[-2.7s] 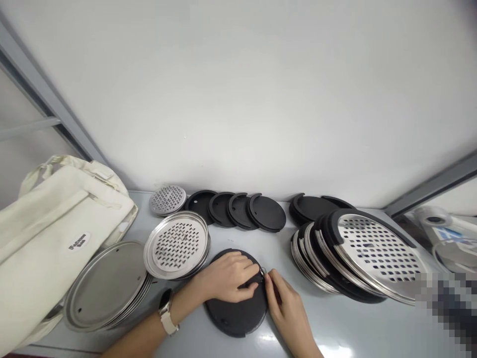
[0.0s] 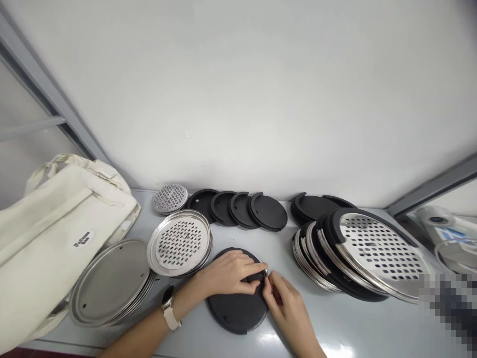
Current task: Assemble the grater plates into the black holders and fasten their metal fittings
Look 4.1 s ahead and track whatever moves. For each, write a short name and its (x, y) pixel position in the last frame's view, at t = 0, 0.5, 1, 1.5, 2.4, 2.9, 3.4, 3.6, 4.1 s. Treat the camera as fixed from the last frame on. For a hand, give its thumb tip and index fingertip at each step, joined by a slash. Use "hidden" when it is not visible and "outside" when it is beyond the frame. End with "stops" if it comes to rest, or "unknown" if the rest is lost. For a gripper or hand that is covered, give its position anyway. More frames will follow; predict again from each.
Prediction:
right hand: (265, 284)/(269, 294) (266, 283)/(263, 284) (266, 282)/(261, 280) (266, 281)/(261, 275) (265, 286)/(263, 290) (265, 287)/(265, 294) (266, 285)/(267, 295) (266, 285)/(267, 295) (266, 285)/(271, 298)

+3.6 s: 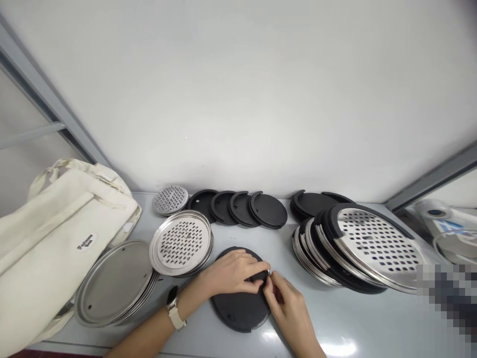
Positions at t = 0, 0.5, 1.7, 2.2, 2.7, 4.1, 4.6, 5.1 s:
left hand: (260, 281)/(266, 274) (260, 281)/(268, 271) (261, 279)/(266, 275) (261, 281)/(265, 275) (261, 283)/(266, 275) (256, 285)/(257, 279) stops

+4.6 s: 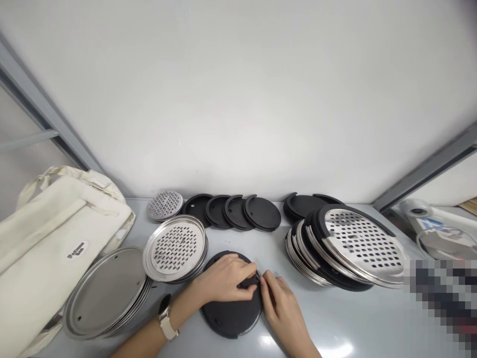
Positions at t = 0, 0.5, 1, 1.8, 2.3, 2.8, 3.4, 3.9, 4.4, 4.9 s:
left hand: (252, 286)/(249, 280) (252, 286)/(249, 280) (253, 288)/(261, 276) (253, 288)/(256, 280) (254, 287)/(262, 278) stops

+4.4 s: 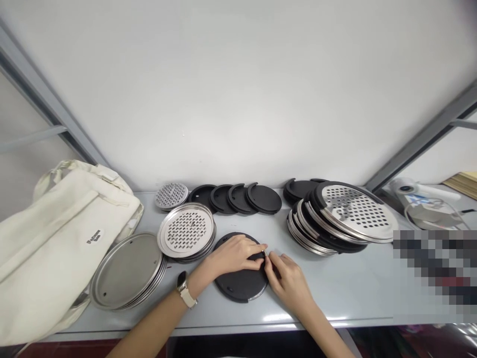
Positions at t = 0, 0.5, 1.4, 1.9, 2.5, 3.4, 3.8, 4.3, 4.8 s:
left hand: (262, 261)/(269, 248) (262, 262)/(269, 249) (262, 261)/(265, 256) (262, 259)/(266, 258) (260, 256)/(269, 259) (260, 259)/(270, 248) (260, 258)/(266, 254) stops

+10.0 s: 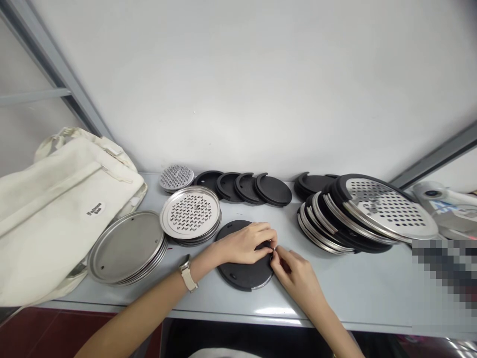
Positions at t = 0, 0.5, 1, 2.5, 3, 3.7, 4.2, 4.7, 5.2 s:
left hand: (270, 249)/(275, 250) (266, 245)/(274, 250) (268, 248)/(273, 239) (269, 250)/(274, 247) stops

